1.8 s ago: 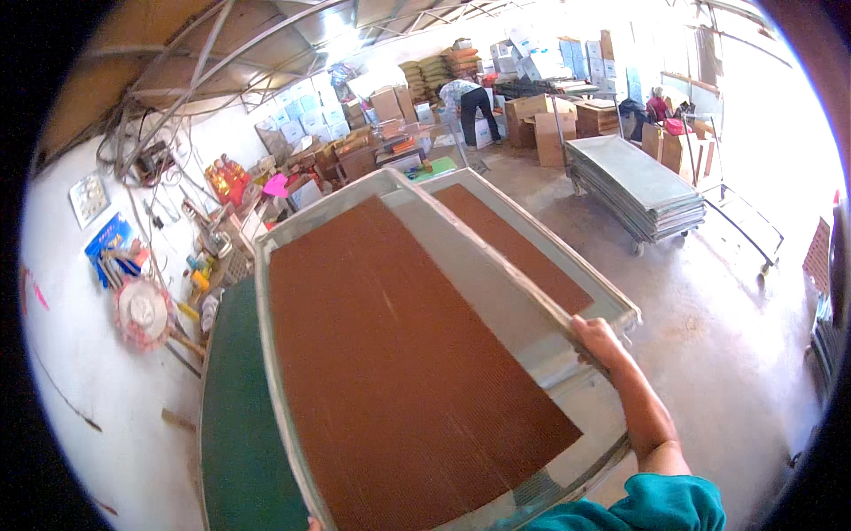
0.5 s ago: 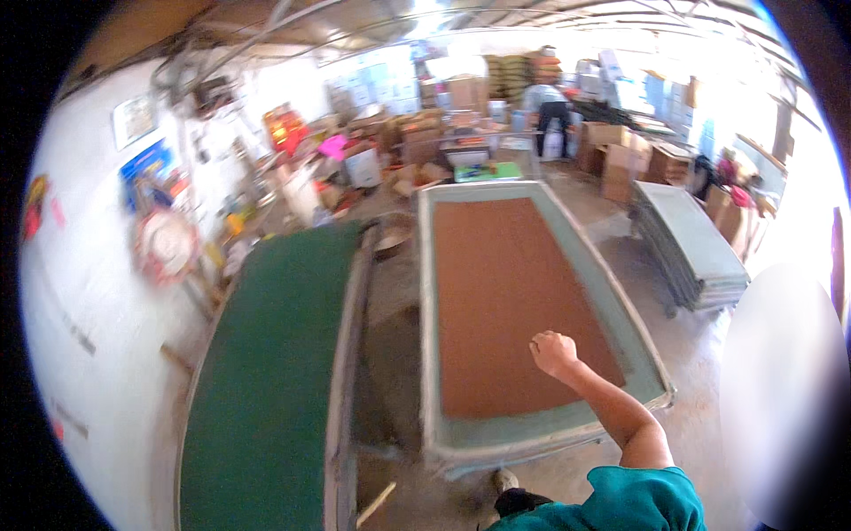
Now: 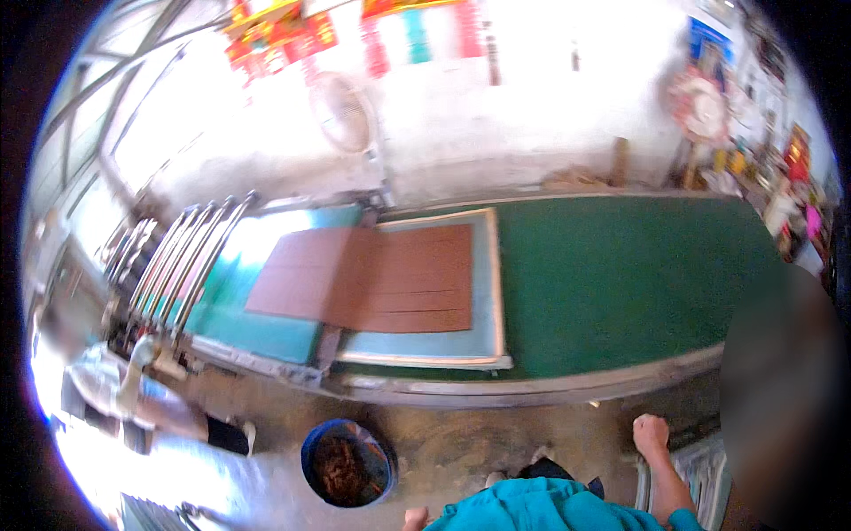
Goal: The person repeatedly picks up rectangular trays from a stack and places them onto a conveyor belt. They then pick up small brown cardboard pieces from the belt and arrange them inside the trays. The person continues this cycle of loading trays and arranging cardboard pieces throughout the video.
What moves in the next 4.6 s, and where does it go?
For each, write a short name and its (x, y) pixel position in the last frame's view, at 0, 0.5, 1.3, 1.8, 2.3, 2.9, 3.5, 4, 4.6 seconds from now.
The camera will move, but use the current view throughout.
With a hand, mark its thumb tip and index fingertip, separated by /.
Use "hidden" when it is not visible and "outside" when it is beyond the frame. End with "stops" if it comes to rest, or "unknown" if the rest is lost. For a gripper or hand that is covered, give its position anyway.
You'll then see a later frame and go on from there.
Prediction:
square brown ribbed scrap: hidden hidden (227, 244) (227, 244) (227, 244) (227, 244) (227, 244) (227, 244) (273, 290)
small brown ribbed scrap: hidden hidden (196, 297) (196, 297) (196, 297) (196, 297) (196, 297) (261, 276) (261, 284)
left hand: (427, 513)/(424, 511) (389, 501)/(394, 504) (369, 521)/(373, 526) (350, 499)/(354, 499) (366, 517)/(373, 520) (334, 494)/(341, 496) (258, 309)/(255, 305) (273, 317)/(272, 313) (284, 320)/(296, 324)
right hand: (638, 420)/(639, 424) (529, 363)/(535, 370) (475, 391)/(487, 396) (472, 383)/(484, 388) (442, 398)/(458, 400) (417, 368)/(425, 370) (354, 301)/(356, 304) (302, 262)/(303, 256) (301, 328)/(301, 324)

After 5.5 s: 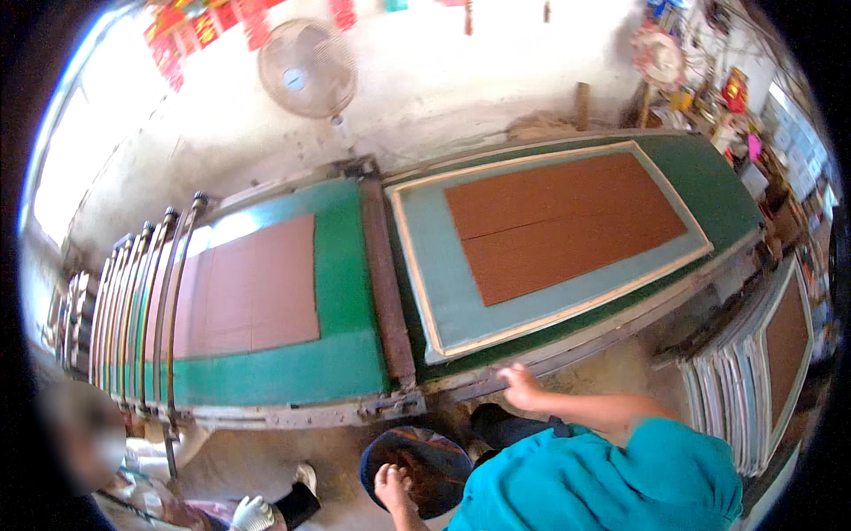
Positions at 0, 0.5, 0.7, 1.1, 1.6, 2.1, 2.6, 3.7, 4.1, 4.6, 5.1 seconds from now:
wood-framed mesh tray with brown sheet: (558, 232) (558, 232) (558, 232) (592, 228) (644, 227) (678, 301) (758, 325) (805, 356) (803, 330) (803, 330) hidden
left hand: (392, 470)/(390, 464) (427, 270)/(415, 253) (436, 202)/(428, 188) (451, 179)/(439, 182) (527, 171)/(525, 187) (632, 246)/(617, 251) (732, 295)/(718, 298) (766, 319)/(751, 314) (656, 349)/(651, 346) (524, 485)/(527, 485) (509, 498)/(520, 497)
right hand: (512, 388)/(503, 379) (557, 352)/(553, 359) (524, 348)/(516, 359) (540, 339)/(528, 362) (684, 334)/(671, 346) (700, 398)/(686, 412) (748, 430)/(735, 436) (777, 439)/(769, 451) (783, 386)/(781, 390) (707, 355)/(709, 354) (597, 347)/(599, 344)

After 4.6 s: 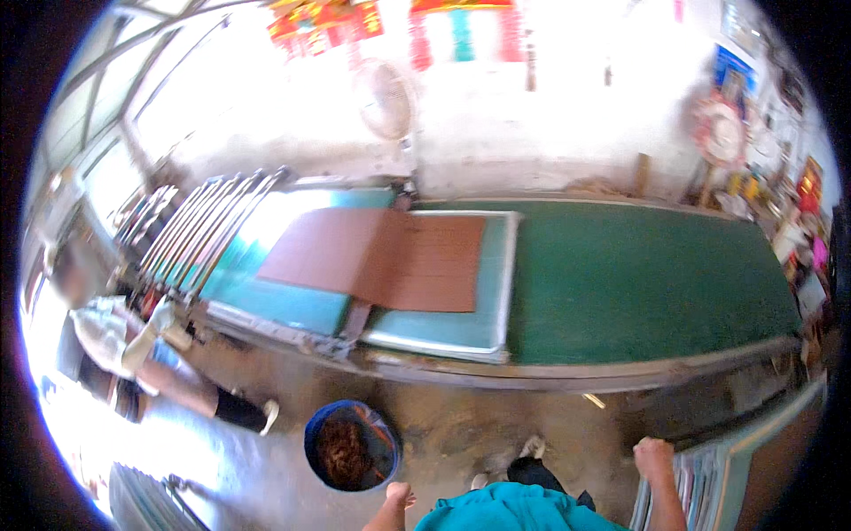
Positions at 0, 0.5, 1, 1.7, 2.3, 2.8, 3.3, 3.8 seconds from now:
left hand: (408, 487)/(413, 489) (379, 479)/(389, 484) (365, 467)/(368, 469) (375, 475)/(376, 478) (375, 486)/(379, 488) (378, 504)/(383, 505) (372, 496)/(377, 499) (301, 436)/(305, 438)
right hand: (638, 450)/(643, 452) (521, 389)/(529, 389) (469, 368)/(476, 369) (481, 373)/(488, 374) (498, 384)/(506, 388) (468, 385)/(477, 389) (458, 381)/(468, 384) (360, 308)/(366, 312)

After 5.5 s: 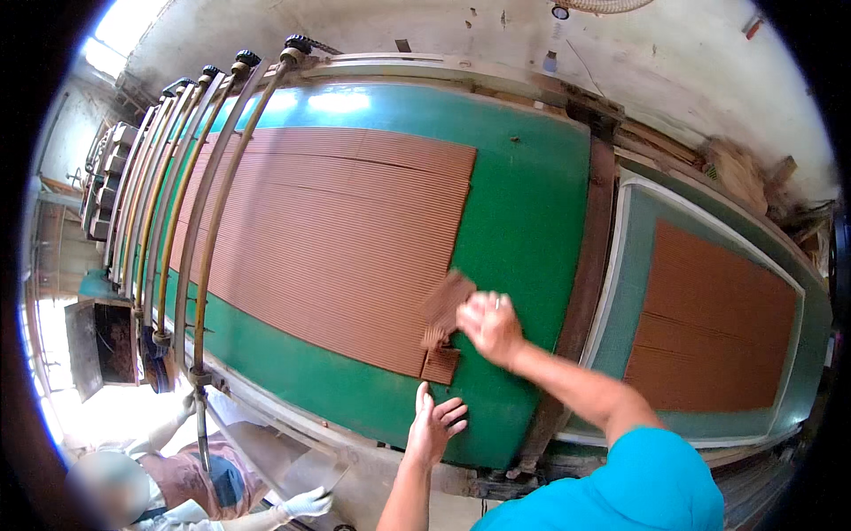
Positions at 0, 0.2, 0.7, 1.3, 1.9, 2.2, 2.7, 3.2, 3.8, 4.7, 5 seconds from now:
white-framed mesh tray with brown sheet: (702, 321) (702, 321) (702, 321) (702, 321) (702, 321) (702, 321) (756, 339) (776, 432) hidden hidden hidden
square brown ribbed scrap: (448, 297) (481, 406) outside hidden hidden hidden hidden hidden hidden hidden hidden
narrow brown ribbed scraps: (439, 358) (451, 390) (457, 424) hidden hidden hidden hidden hidden hidden hidden hidden
left hand: (429, 396)/(423, 387) (439, 392)/(453, 384) (450, 428)/(480, 417) (404, 530)/(395, 520) (509, 413)/(512, 405) (496, 469)/(489, 461) (724, 220)/(714, 208) (763, 352)/(750, 349) (725, 524)/(713, 524) unknown
right hand: (464, 321)/(467, 316) (470, 415)/(469, 403) (468, 441)/(465, 426) (529, 508)/(526, 498) (656, 466)/(654, 461) (664, 443)/(652, 447) (676, 440)/(662, 448) (704, 513)/(694, 515) outside unknown

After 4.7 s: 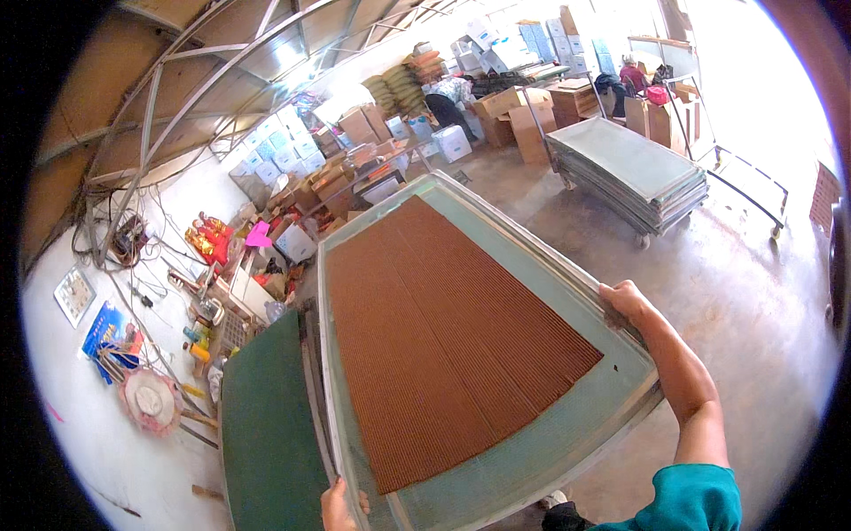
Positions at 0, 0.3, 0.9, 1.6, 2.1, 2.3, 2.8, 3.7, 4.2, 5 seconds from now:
white-framed mesh tray with brown sheet: (452, 339) (458, 327) (413, 348) stops
left hand: (341, 477)/(360, 486) (367, 467)/(375, 472) outside unknown
right hand: (602, 288)/(606, 309) (597, 288)/(608, 302) (517, 341)/(513, 332) outside unknown

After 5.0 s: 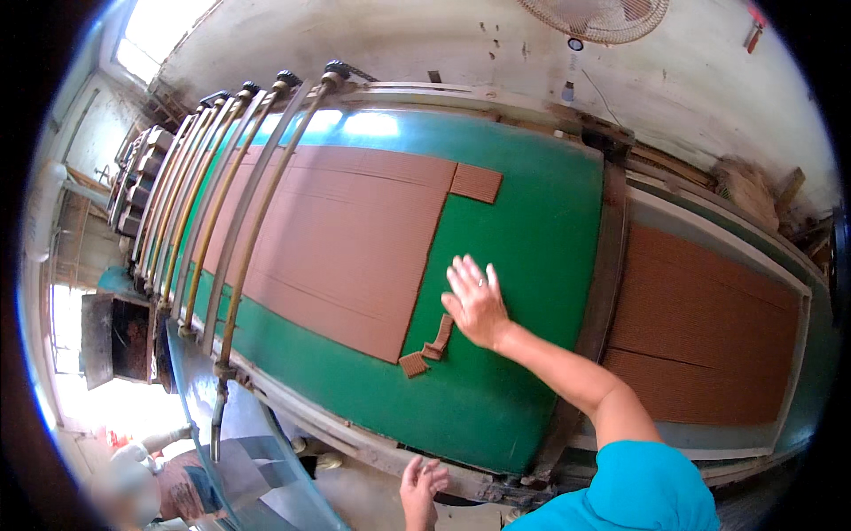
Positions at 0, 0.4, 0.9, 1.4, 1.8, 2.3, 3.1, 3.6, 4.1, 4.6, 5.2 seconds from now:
gray-framed mesh tray with brown sheet: (698, 332) (698, 332) (698, 332) (698, 332) (698, 332) (698, 332) (782, 396) hidden hidden hidden hidden
square brown ribbed scrap: (475, 183) (495, 190) hidden hidden hidden hidden hidden hidden hidden hidden hidden
narrow brown ribbed scraps: (427, 353) (427, 353) (444, 482) outside hidden hidden hidden hidden hidden hidden hidden
left hand: (422, 463)/(414, 451) (425, 405)/(421, 394) (437, 441)/(450, 434) (431, 530)/(413, 515) (541, 481)/(538, 462) (711, 277)/(720, 247) (754, 281)/(744, 270) (751, 461)/(750, 441) outside/(727, 528) unknown
right hand: (446, 298)/(455, 267) (485, 203)/(495, 191) (450, 464)/(454, 457) (474, 527)/(474, 521) (638, 491)/(635, 486) (644, 448)/(630, 451) (717, 497)/(707, 491) outside unknown

